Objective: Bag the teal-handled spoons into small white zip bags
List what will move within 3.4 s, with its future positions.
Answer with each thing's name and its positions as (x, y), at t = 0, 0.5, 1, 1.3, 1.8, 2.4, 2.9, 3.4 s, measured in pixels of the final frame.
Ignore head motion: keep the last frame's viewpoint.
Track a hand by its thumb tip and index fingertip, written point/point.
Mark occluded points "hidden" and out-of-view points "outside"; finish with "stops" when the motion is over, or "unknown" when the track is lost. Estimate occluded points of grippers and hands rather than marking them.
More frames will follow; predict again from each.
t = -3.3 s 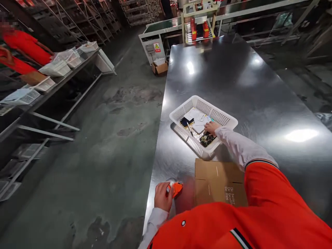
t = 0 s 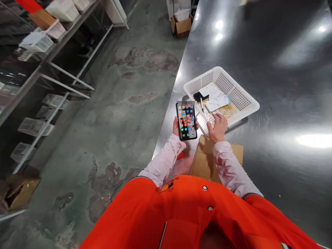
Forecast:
left hand: (176, 114)/(193, 116) (172, 117)/(189, 117) (170, 118)/(189, 117) (170, 118)/(188, 116) (170, 119)/(188, 117) stops
right hand: (207, 123)/(211, 116) (206, 124)/(209, 125) (206, 123)/(210, 125) (207, 124)/(210, 125) (208, 123)/(211, 125) (208, 123)/(211, 125) (209, 122)/(211, 121) (189, 146)/(187, 137)

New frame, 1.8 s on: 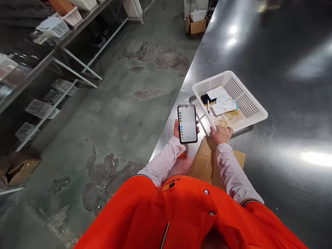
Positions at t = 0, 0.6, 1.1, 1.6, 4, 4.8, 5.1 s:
right hand: (212, 126)/(215, 129) (212, 126)/(214, 128) (213, 125)/(215, 124) (191, 146)/(191, 137) (205, 143)/(202, 134) (211, 134)/(213, 129) (211, 134)/(214, 129)

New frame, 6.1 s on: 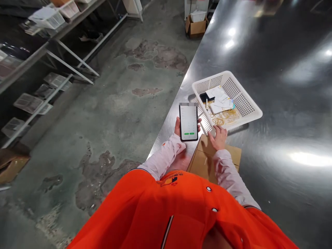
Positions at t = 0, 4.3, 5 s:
right hand: (210, 132)/(212, 126) (213, 242)/(211, 242) unknown

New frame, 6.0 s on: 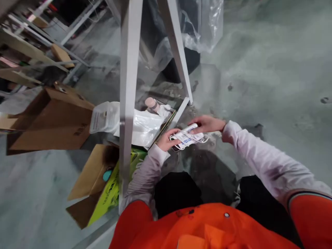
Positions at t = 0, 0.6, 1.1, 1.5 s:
white power bank with cable: (188, 136) (203, 131) (202, 142) (195, 138)
left hand: (181, 141)/(180, 131) (189, 147)/(185, 133) (196, 151)/(195, 133) (196, 136)/(191, 128)
right hand: (190, 132)/(189, 127) (207, 131)/(207, 123) (199, 137)/(204, 130) (204, 146)/(198, 129)

